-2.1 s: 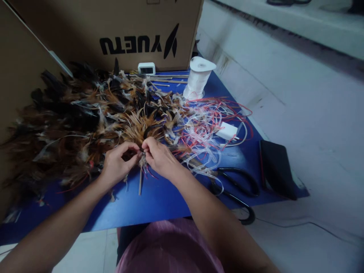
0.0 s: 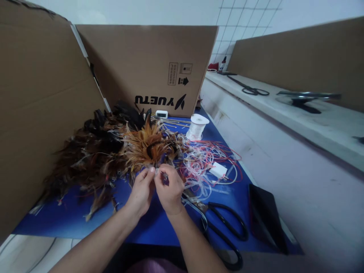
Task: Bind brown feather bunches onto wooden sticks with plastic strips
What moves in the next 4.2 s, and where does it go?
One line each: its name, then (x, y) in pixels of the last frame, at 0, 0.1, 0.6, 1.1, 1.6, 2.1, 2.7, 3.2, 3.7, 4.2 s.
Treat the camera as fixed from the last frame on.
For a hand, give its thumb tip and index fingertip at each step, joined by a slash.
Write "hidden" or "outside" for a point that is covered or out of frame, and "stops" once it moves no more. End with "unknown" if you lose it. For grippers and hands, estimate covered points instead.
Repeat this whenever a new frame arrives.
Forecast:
brown and black feather bundle on stick: (148, 144) (148, 144) (147, 138) (156, 139) (172, 148) (126, 125) (105, 124) (108, 126) (133, 134) (155, 146)
small brown feather bunch: hidden hidden hidden hidden hidden (130, 196) (130, 196) (130, 196) (129, 200) (150, 168)
left hand: (157, 168)/(157, 172) (157, 169)/(156, 173) (152, 164)/(151, 169) (148, 164)/(148, 167) (139, 168)/(142, 157) (130, 158)/(131, 164) (121, 156)/(122, 161) (125, 153)/(123, 159) (137, 160)/(134, 165) (149, 171)/(146, 175)
right hand: (161, 171)/(158, 170) (161, 173)/(156, 171) (153, 179)/(146, 172) (152, 170)/(153, 165) (154, 179)/(152, 171) (153, 195)/(147, 190) (125, 166)/(127, 160) (144, 188)/(137, 186) (138, 196)/(136, 199) (150, 173)/(142, 176)

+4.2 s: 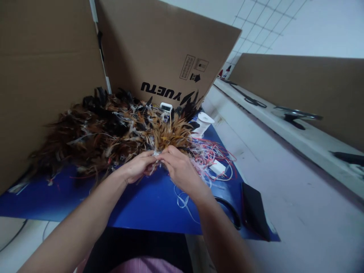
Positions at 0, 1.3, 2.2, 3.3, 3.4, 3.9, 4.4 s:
brown and black feather bundle on stick: (172, 133) (172, 129) (145, 100) (142, 118) (151, 123) (170, 140) (168, 140)
small brown feather bunch: hidden hidden hidden (166, 163) (174, 164) (174, 165) (169, 163)
left hand: (162, 158)/(157, 162) (163, 156)/(158, 162) (145, 137)/(141, 146) (142, 153)/(140, 161) (148, 158)/(147, 166) (162, 171)/(158, 180) (161, 173)/(157, 181)
right hand: (164, 160)/(155, 162) (180, 150)/(178, 144) (140, 199)/(135, 202) (160, 169)/(161, 167) (165, 170)/(166, 166) (167, 171)/(165, 171) (162, 172)/(162, 170)

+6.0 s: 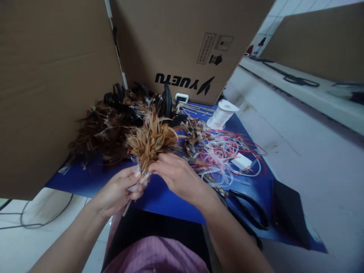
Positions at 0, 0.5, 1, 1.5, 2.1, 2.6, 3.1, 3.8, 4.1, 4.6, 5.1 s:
brown and black feather bundle on stick: (152, 140) (155, 140) (162, 141) (162, 140) (157, 142) (157, 144) (134, 137) (91, 123) (119, 127) (151, 133) (157, 134)
small brown feather bunch with red tie: hidden hidden hidden hidden hidden hidden (137, 153) (150, 156) (178, 155) (165, 169) hidden
left hand: (145, 173)/(147, 179) (148, 174)/(150, 181) (150, 175)/(151, 182) (152, 173)/(150, 182) (154, 176)/(154, 181) (153, 178)/(153, 183) unknown
right hand: (155, 170)/(149, 175) (159, 171)/(154, 175) (158, 175)/(156, 175) (160, 175)/(153, 172) (157, 178)/(157, 178) (155, 176)/(153, 180) (137, 163)/(134, 160) (155, 161)/(154, 156) (190, 163)/(184, 159) (155, 176)/(156, 175) (149, 172)/(150, 174)

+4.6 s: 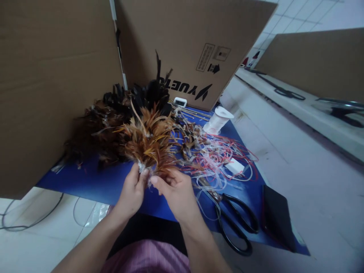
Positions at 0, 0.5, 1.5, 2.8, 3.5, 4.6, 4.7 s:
brown and black feather bundle on stick: (150, 135) (155, 136) (155, 140) (177, 147) (189, 152) (180, 154) (179, 154)
left hand: (148, 170)/(148, 171) (147, 176)/(150, 171) (143, 174)/(148, 177) (153, 184)/(158, 170) (157, 172)/(160, 172) (165, 186)/(159, 191) (165, 186)/(158, 191)
right hand: (152, 178)/(154, 176) (147, 174)/(148, 175) (146, 173)/(150, 174) (159, 156)/(158, 156) (169, 161)/(169, 166) (163, 168)/(157, 175) (163, 168)/(158, 175)

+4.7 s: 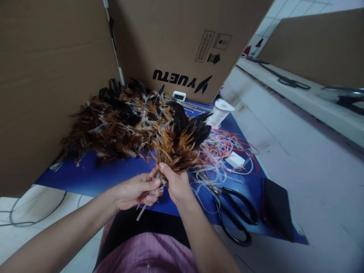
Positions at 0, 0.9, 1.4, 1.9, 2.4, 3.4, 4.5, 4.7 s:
brown and black feather bundle on stick: (177, 149) (169, 149) (132, 135) (88, 121) (120, 128) (137, 136) (121, 133) (112, 132)
small brown feather bunch with red tie: hidden hidden hidden (136, 151) (153, 146) (152, 159) hidden hidden
left hand: (163, 181)/(157, 186) (157, 185)/(159, 197) (129, 169)/(124, 184) (99, 158)/(107, 165) (130, 157)/(131, 167) (145, 166)/(143, 176) (132, 162)/(132, 170) (124, 160)/(124, 168)
right hand: (160, 163)/(156, 170) (153, 167)/(144, 178) (146, 144)/(139, 144) (145, 153)/(141, 154) (152, 157)/(154, 156) (148, 168)/(147, 169) (132, 173)/(130, 164) (124, 174)/(122, 162)

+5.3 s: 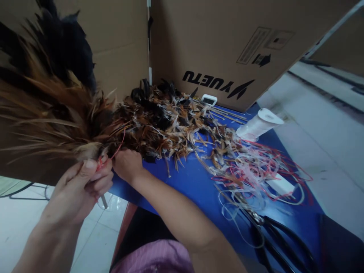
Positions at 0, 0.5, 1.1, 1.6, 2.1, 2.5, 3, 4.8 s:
brown and black feather bundle on stick: (60, 106) (90, 120) (149, 135) (164, 140) (172, 143) (178, 145) (178, 145) (158, 148)
small dark brown feather bunch: hidden (138, 152) (182, 170) (181, 171) (189, 166) (191, 168) hidden hidden
left hand: (102, 161)/(97, 173) (113, 159)/(114, 171) (162, 167)/(156, 181) (173, 176)/(163, 186) (176, 177)/(170, 187) (181, 180)/(173, 190) (182, 178)/(175, 189) (163, 183)/(154, 191)
right hand: (113, 158)/(115, 159) (136, 160)/(139, 163) (168, 177)/(168, 173) (172, 177)/(176, 182) (177, 178)/(182, 185) (181, 178)/(179, 181) (183, 179)/(183, 171) (99, 153)/(99, 156)

